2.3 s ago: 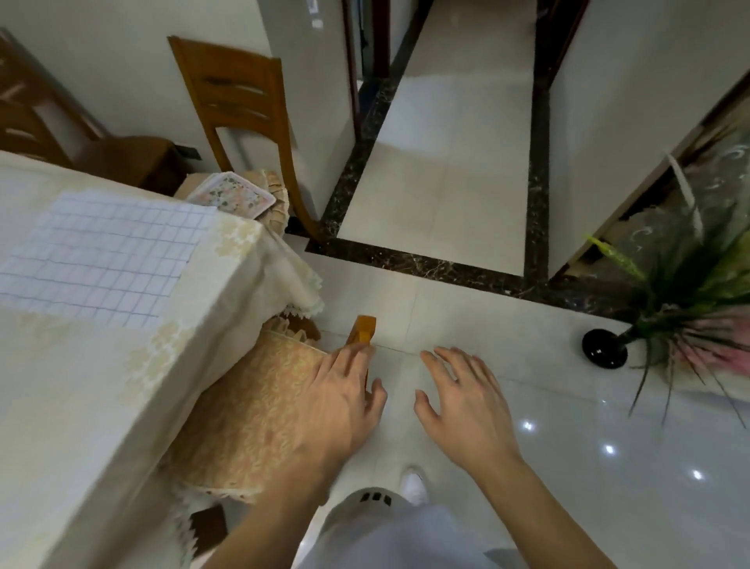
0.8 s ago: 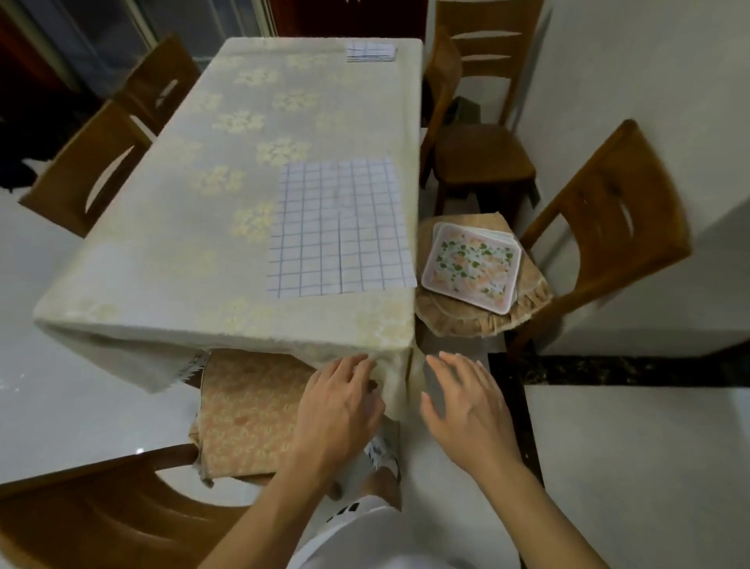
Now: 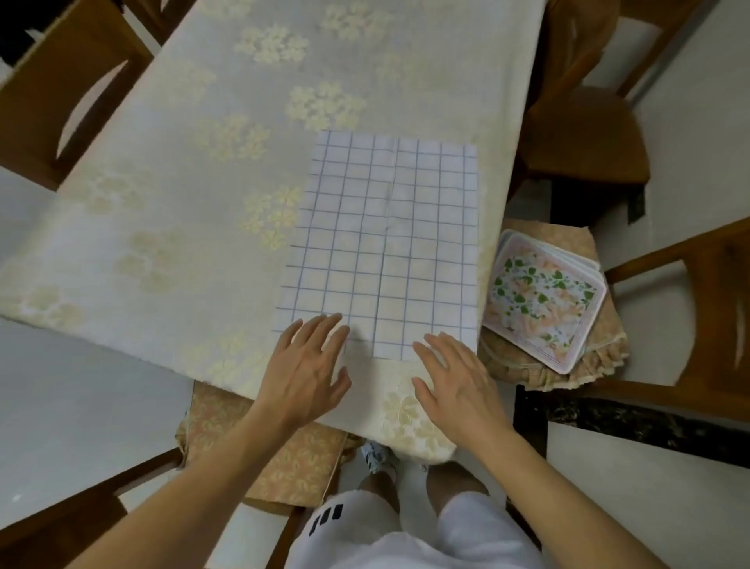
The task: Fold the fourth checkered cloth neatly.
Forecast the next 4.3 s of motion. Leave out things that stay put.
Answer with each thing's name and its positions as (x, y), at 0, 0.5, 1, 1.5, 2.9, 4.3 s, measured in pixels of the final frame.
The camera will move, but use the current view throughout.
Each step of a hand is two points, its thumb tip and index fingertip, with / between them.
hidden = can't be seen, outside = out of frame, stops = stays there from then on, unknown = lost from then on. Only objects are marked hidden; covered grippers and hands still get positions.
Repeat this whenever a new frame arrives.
white checkered cloth: (384, 241) (384, 241) (382, 242) (385, 248) (376, 282) (371, 273)
left hand: (344, 371)/(340, 334) (354, 356)/(363, 316) (344, 344)/(356, 320) (324, 351)/(340, 324) (310, 264)/(317, 240) (326, 253)/(316, 225)
right hand: (419, 379)/(422, 352) (404, 358)/(402, 320) (401, 361)/(401, 319) (449, 366)/(428, 330) (421, 230)/(417, 228) (404, 236)/(419, 206)

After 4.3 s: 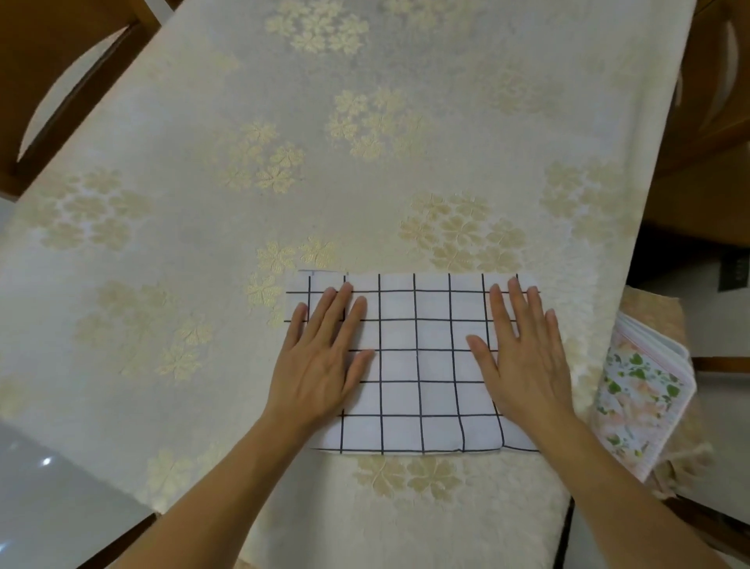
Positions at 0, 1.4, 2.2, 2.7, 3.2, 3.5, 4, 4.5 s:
left hand: (365, 351)/(354, 302) (385, 318)/(370, 264) (382, 369)/(359, 310) (368, 391)/(343, 333) (362, 388)/(338, 332) (305, 387)/(275, 349) (307, 386)/(279, 376) (306, 374)/(290, 371)
right hand: (476, 337)/(501, 292) (458, 319)/(500, 273) (455, 365)/(493, 308) (468, 402)/(502, 344) (470, 401)/(502, 345) (437, 379)/(438, 321) (321, 331)/(303, 318) (295, 329)/(301, 325)

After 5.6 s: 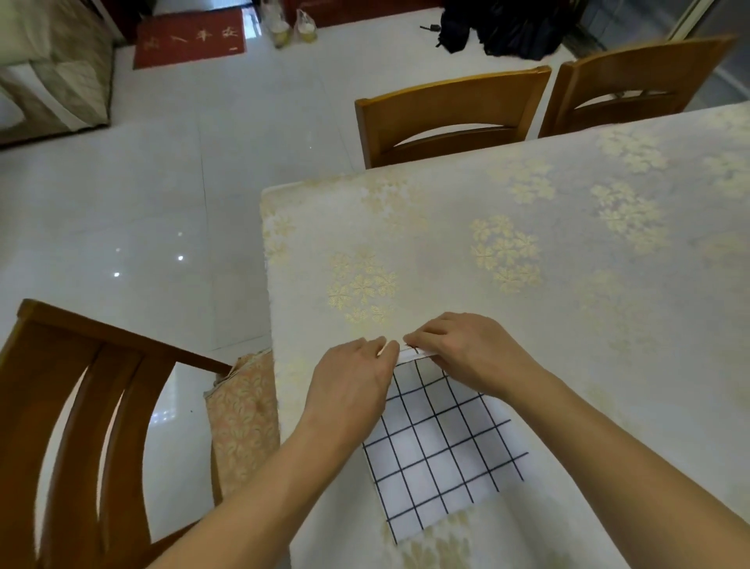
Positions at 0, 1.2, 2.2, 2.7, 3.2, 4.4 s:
white checkered cloth: (436, 428) (452, 455) (448, 464) (438, 464) (433, 459) (432, 460)
left hand: (359, 390)/(381, 364) (465, 538)/(463, 482) (423, 492)/(415, 433) (436, 465)/(417, 405) (433, 468)/(407, 406) (433, 454)/(422, 395)
right hand: (434, 355)/(410, 340) (520, 504)/(488, 472) (510, 502)/(474, 469) (452, 435)/(450, 392) (437, 426)/(450, 373) (442, 428)/(463, 374)

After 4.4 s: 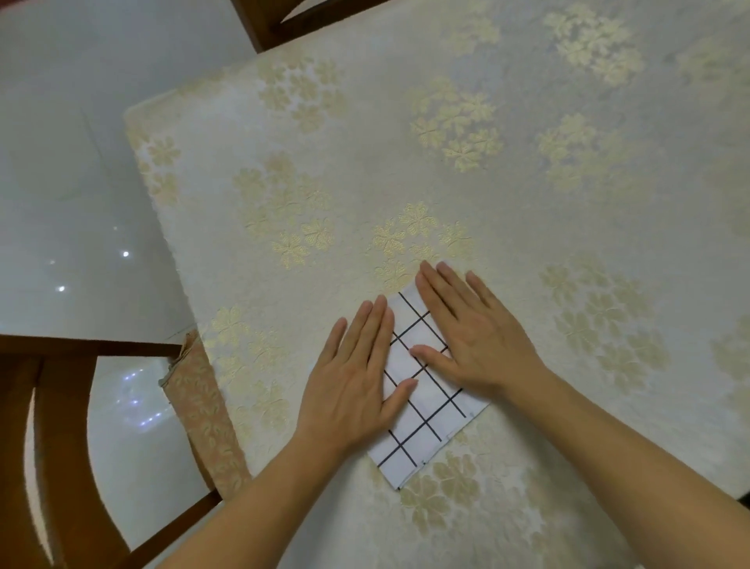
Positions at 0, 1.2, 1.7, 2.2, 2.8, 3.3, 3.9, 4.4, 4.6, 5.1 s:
white checkered cloth: (410, 381) (416, 372) (426, 377) (452, 373) (455, 376) (453, 386) (450, 384) (446, 408) (440, 414) (434, 409)
left hand: (411, 374)/(384, 311) (457, 294)/(467, 280) (460, 303)/(471, 286) (475, 301)/(478, 289) (456, 306)/(460, 290) (429, 314)/(467, 292) (433, 318)/(481, 291) (389, 355)/(446, 328) (377, 386)/(435, 355) (369, 424)/(405, 398)
right hand: (415, 342)/(428, 275) (493, 345)/(512, 327) (495, 329)/(504, 330) (503, 317)/(517, 294) (498, 328)/(508, 322) (491, 336)/(505, 325) (495, 335)/(505, 319) (485, 401)/(488, 381) (467, 445)/(466, 404) (439, 473)/(442, 428)

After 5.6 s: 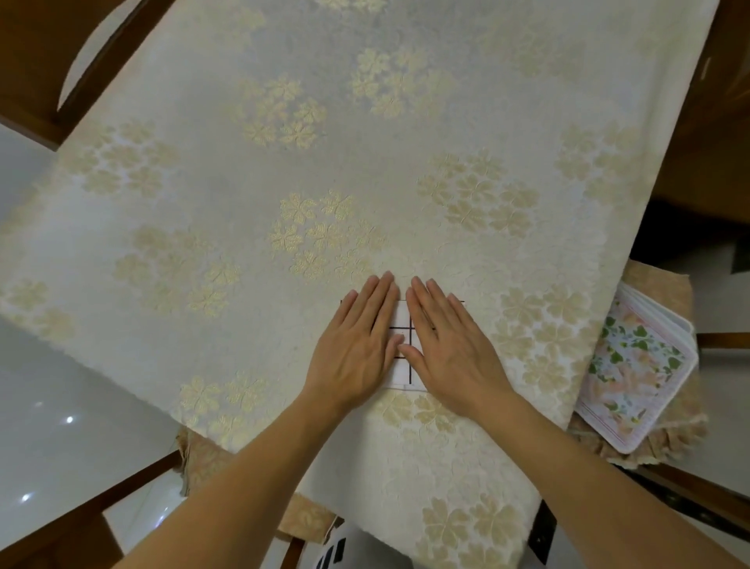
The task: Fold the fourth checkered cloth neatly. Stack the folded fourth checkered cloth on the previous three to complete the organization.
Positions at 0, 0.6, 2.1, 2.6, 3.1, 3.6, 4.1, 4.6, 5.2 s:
white checkered cloth: (402, 344) (404, 344) (404, 341) (424, 356) (448, 426) (462, 561) outside outside outside
left hand: (397, 332)/(387, 287) (396, 349)/(379, 298) (345, 334)/(340, 345) (351, 339)/(360, 364) (357, 411)/(370, 450) outside outside outside outside
right hand: (404, 341)/(418, 291) (408, 347)/(426, 296) (457, 332)/(460, 346) (489, 343)/(485, 335) (524, 384)/(535, 426) (514, 479)/(525, 508) outside outside outside

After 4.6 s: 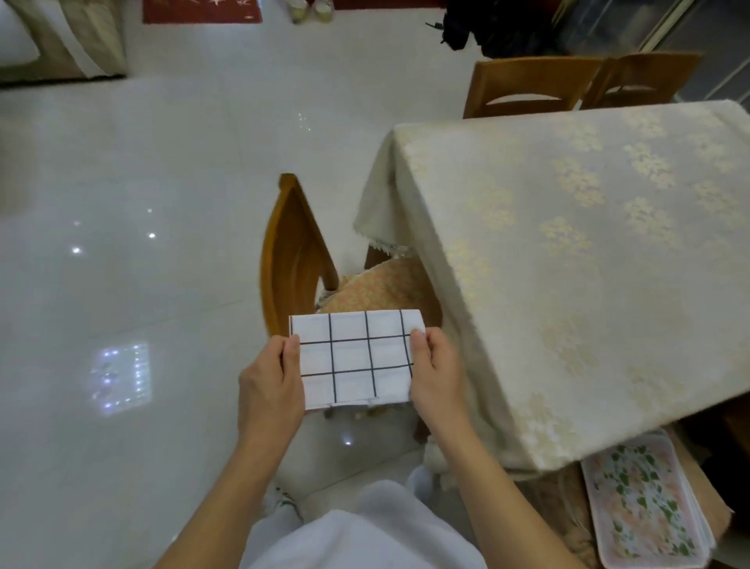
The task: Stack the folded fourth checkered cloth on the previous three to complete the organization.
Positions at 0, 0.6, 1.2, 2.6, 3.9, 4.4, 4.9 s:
white checkered cloth: (357, 358) (140, 299) (142, 131) outside outside outside outside
left hand: (292, 338)/(302, 357) (55, 287)/(71, 315) (84, 112)/(93, 131) outside outside outside outside
right hand: (416, 330)/(409, 353) (204, 265)/(203, 288) (195, 121)/(189, 135) outside outside outside outside

